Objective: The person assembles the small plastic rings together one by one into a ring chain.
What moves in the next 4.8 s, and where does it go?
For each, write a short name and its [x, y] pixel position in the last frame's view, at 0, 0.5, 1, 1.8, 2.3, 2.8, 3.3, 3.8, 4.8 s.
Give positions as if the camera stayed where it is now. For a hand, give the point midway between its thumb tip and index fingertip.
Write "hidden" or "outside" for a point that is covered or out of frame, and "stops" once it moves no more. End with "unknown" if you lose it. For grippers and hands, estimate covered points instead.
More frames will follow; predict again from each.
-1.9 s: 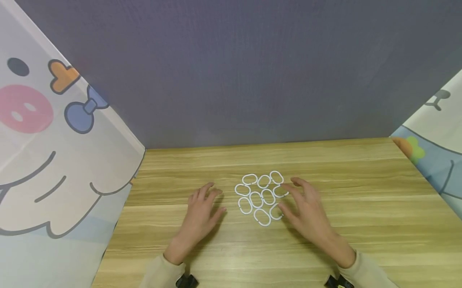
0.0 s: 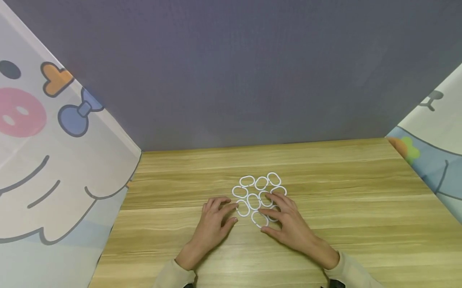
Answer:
white plastic oval ring: [243, 208] [235, 211] [234, 212] [233, 220] [234, 218] [233, 215] [233, 214] [233, 212] [236, 208]
left hand: [237, 217] [235, 225] [231, 214] [230, 220] [231, 218] [229, 215] [229, 213] stops

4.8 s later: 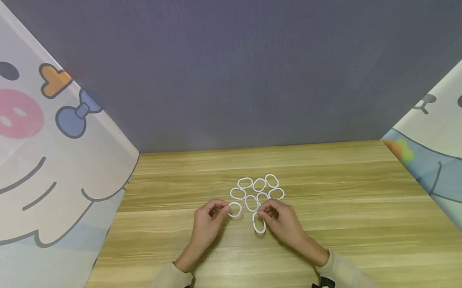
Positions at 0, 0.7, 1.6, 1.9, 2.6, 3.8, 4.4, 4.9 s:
white plastic oval ring: [234, 210] [240, 212] [244, 215] [242, 214] [245, 216] [242, 217] [245, 218] [241, 221]
white plastic oval ring: [259, 222] [255, 219] [252, 219] [253, 214] [252, 209] [246, 210] stops
left hand: [228, 211] [235, 214] [238, 218] [237, 218] [240, 220] [238, 215] stops
right hand: [259, 218] [256, 214] [255, 215] [256, 209] [259, 209] [255, 216] [255, 215] [268, 210]

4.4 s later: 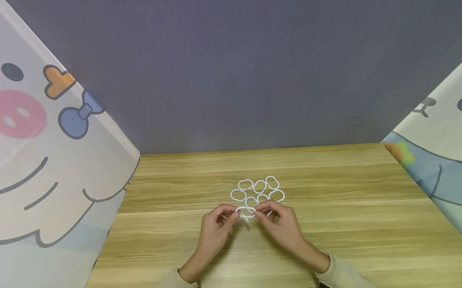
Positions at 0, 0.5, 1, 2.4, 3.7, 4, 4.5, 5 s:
white plastic oval ring: hidden [274, 217] [274, 217] [272, 217] [267, 204] [264, 203] [255, 209] [253, 211]
right hand: [255, 216] [268, 211] [276, 211] [275, 214] [274, 210] [270, 211] [261, 217] [259, 220]

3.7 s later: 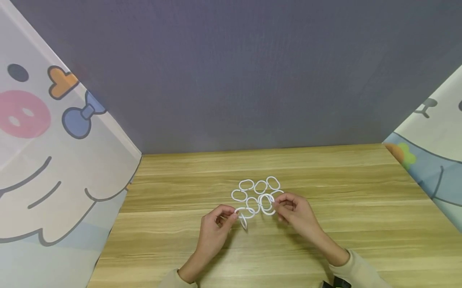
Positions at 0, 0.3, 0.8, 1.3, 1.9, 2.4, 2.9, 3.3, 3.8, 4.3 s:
white plastic oval ring: [243, 222] [243, 221] [243, 223] [244, 222] [244, 223] [247, 221] [251, 221] [252, 225] [250, 227] [254, 219]
white plastic oval ring: [268, 204] [265, 203] [256, 209] [254, 211] [254, 213] [260, 205] [261, 203] [259, 204] [259, 206] [256, 209]
left hand: [237, 218] [238, 218] [238, 219] [239, 220] [239, 221] [238, 220] [243, 226] [246, 230] [247, 233] [245, 230]
right hand: [275, 210] [271, 211] [262, 217] [260, 220] [260, 222] [265, 216] [265, 212] [265, 209] [264, 215] [261, 218]

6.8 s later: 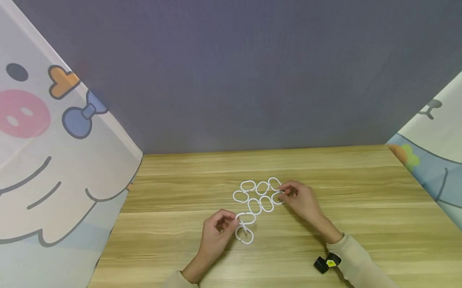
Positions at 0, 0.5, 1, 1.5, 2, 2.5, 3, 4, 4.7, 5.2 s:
white plastic oval ring: [279, 198] [279, 198] [283, 204] [284, 202] [280, 196] [273, 201] [266, 206] [254, 217] [256, 215] [260, 209]
right hand: [281, 196] [280, 197] [283, 203] [285, 200] [283, 192] [275, 198] [268, 202] [255, 213] [259, 213] [267, 212]

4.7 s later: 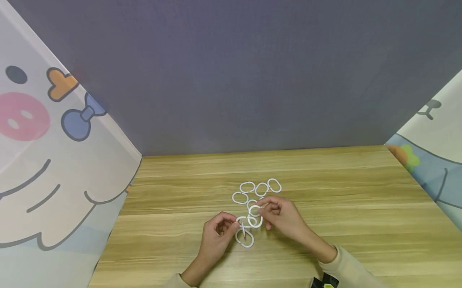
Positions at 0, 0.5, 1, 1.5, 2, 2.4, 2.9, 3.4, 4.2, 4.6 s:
white plastic oval ring: [256, 217] [259, 211] [256, 208] [253, 215] [249, 222] stops
right hand: [258, 214] [267, 213] [265, 214] [263, 223] [258, 232] [257, 229] [265, 211] [267, 206] [267, 204] [268, 208]

